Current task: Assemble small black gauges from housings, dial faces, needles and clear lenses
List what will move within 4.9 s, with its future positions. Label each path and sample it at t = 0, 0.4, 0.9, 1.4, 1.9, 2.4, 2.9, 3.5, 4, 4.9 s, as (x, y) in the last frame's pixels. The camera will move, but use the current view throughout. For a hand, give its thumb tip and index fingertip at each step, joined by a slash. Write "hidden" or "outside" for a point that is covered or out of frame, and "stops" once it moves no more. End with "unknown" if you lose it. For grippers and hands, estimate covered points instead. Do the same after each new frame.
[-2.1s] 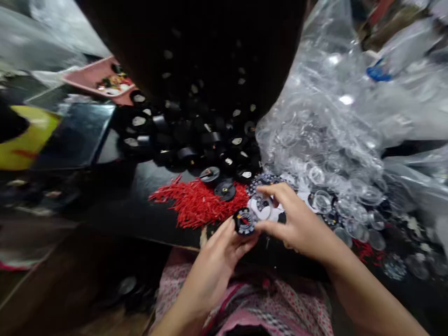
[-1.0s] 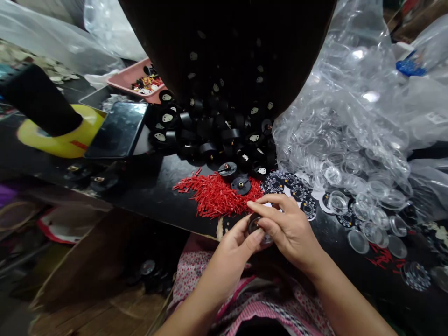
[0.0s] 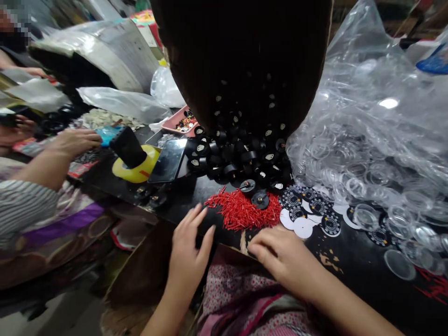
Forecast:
round black gauge housing: (247, 187) (241, 181) (271, 247) (270, 231) (273, 226) (280, 232) (279, 239) (278, 235) (251, 223) (258, 227)
black printed dial face: hidden hidden hidden (298, 214) (293, 233) (284, 236) (281, 241) (264, 231) (251, 223) (259, 228)
left hand: (214, 227)/(208, 208) (249, 188)/(239, 170) (262, 231)/(271, 229) (258, 222)/(273, 222) (265, 222)/(269, 212) (280, 238)/(277, 221) (283, 241)/(282, 227) (282, 242)/(281, 223) (251, 223)/(253, 216) (258, 226)/(262, 219)
right hand: (255, 243)/(255, 252) (275, 233)/(269, 233) (283, 258)/(274, 228) (303, 226)/(300, 226) (296, 225)/(295, 228) (286, 227)/(295, 231) (292, 236)/(286, 227) (283, 236)/(284, 242) (281, 225)/(277, 225) (276, 229)/(278, 231)

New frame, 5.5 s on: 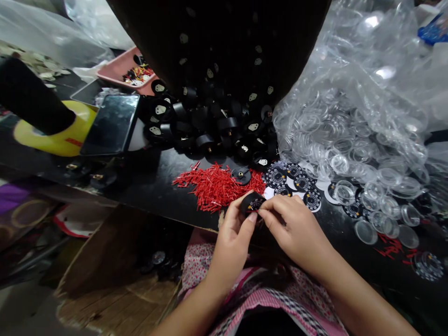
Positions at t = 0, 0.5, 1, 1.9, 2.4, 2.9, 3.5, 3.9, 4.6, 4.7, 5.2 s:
round black gauge housing: (251, 204) (252, 214) (252, 208) (260, 211) (265, 226) hidden hidden hidden hidden hidden hidden
round black gauge housing: (241, 175) (241, 175) (241, 175) (241, 175) (241, 175) (241, 175) (241, 175) (208, 156) (250, 212) (255, 210) (260, 206)
black printed dial face: hidden hidden hidden hidden hidden hidden hidden hidden (281, 200) (273, 212) (268, 212)
clear round lens: hidden hidden hidden (267, 212) (267, 231) hidden hidden hidden hidden hidden hidden
left hand: (253, 212)/(251, 198) (255, 219)/(252, 206) (252, 212)/(253, 199) (250, 204)/(264, 199) (274, 229)/(273, 206) (172, 240)/(166, 219) (234, 171)/(229, 149) (192, 148)/(207, 143) (236, 201)/(251, 193) (238, 200)/(252, 192) (252, 205)/(258, 192)
right hand: (261, 211)/(262, 218) (263, 219)/(266, 231) (262, 212)/(261, 216) (284, 205)/(274, 195) (268, 195)/(274, 218) (252, 207)/(251, 211) (258, 222)/(257, 228) (264, 218)/(261, 226) (282, 200)/(276, 192) (276, 205)/(268, 194) (277, 203)/(266, 197)

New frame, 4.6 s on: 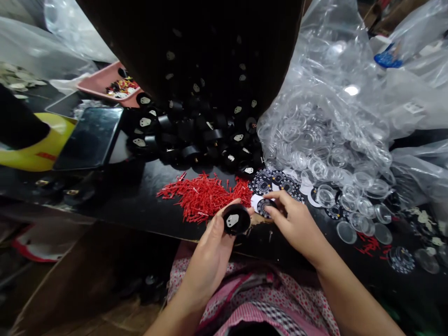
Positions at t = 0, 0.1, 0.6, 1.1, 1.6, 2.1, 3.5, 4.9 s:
round black gauge housing: (236, 220) (241, 218) (246, 214) (250, 226) (215, 225) (210, 213) (234, 220) hidden
black printed dial face: (267, 207) (259, 219) (252, 220) (251, 228) (216, 226) (211, 214) hidden hidden
left hand: (221, 211)/(237, 202) (223, 210)/(238, 201) (238, 213)/(244, 200) (252, 228)/(253, 212) (216, 225)/(217, 213) (208, 212)/(214, 203) (237, 224)/(235, 211) unknown
right hand: (267, 207)/(262, 199) (262, 212)/(254, 202) (261, 210)/(251, 205) (258, 220)/(256, 212) (244, 210)/(243, 209) (237, 205)/(239, 205) (244, 223)/(247, 233) unknown

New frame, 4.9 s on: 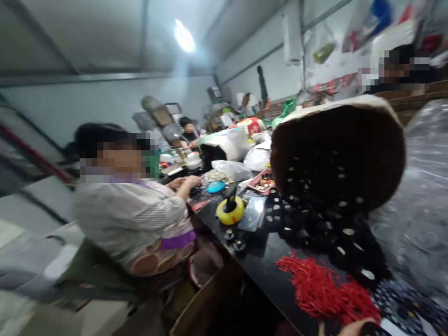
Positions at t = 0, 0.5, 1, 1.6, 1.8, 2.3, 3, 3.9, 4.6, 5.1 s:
round black gauge housing: hidden hidden hidden hidden (301, 241) (351, 334) (347, 327) (380, 334) outside (336, 330)
black printed dial face: hidden hidden hidden hidden hidden hidden (418, 309) outside outside (338, 332)

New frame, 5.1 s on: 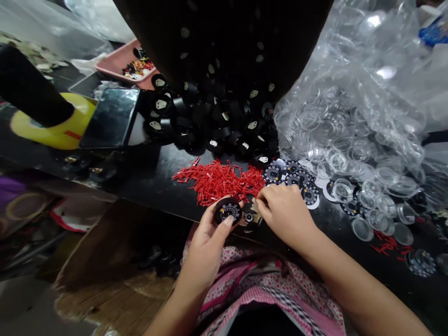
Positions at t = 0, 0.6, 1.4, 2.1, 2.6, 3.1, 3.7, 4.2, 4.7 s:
round black gauge housing: (228, 212) (235, 207) (251, 203) (249, 214) (250, 204) (257, 207) (255, 209) (255, 219) hidden
black printed dial face: (230, 213) (236, 208) (254, 204) hidden hidden (258, 208) hidden hidden hidden
clear round lens: hidden hidden hidden hidden hidden hidden (257, 212) (256, 221) hidden
left hand: (231, 212)/(228, 199) (233, 207)/(236, 198) (253, 209)/(250, 198) (250, 222)/(250, 204) (249, 210)/(249, 195) (251, 204)/(251, 194) (252, 202)/(259, 194) (256, 217)/(258, 203) (184, 224)/(180, 203)
right hand: (259, 197)/(262, 204) (253, 204)/(256, 208) (260, 207)/(260, 215) (259, 216)/(262, 230) (259, 208)/(256, 209) (283, 191)/(282, 191) (271, 207)/(257, 192) (254, 190)/(259, 210) (263, 164)/(263, 158)

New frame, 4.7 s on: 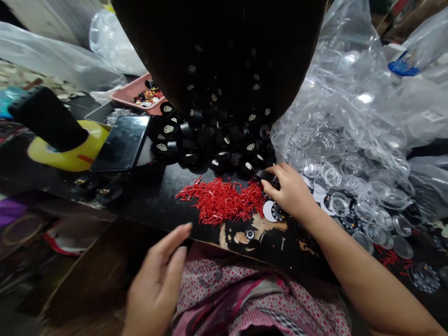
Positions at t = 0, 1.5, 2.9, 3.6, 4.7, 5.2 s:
round black gauge housing: (267, 177) (252, 217) (229, 207) (221, 228) (252, 222) (253, 231)
black printed dial face: hidden (255, 220) (230, 208) (222, 229) (255, 224) hidden
left hand: (190, 243)/(186, 223) (251, 216)/(254, 205) (232, 208)/(242, 203) (227, 228)/(228, 220) (256, 227)/(252, 219) (253, 236)/(252, 220)
right hand: (263, 182)/(263, 176) (260, 212)/(261, 213) (273, 221)/(271, 224) (257, 225)/(259, 231) (262, 225)/(265, 235) (260, 233)/(271, 247)

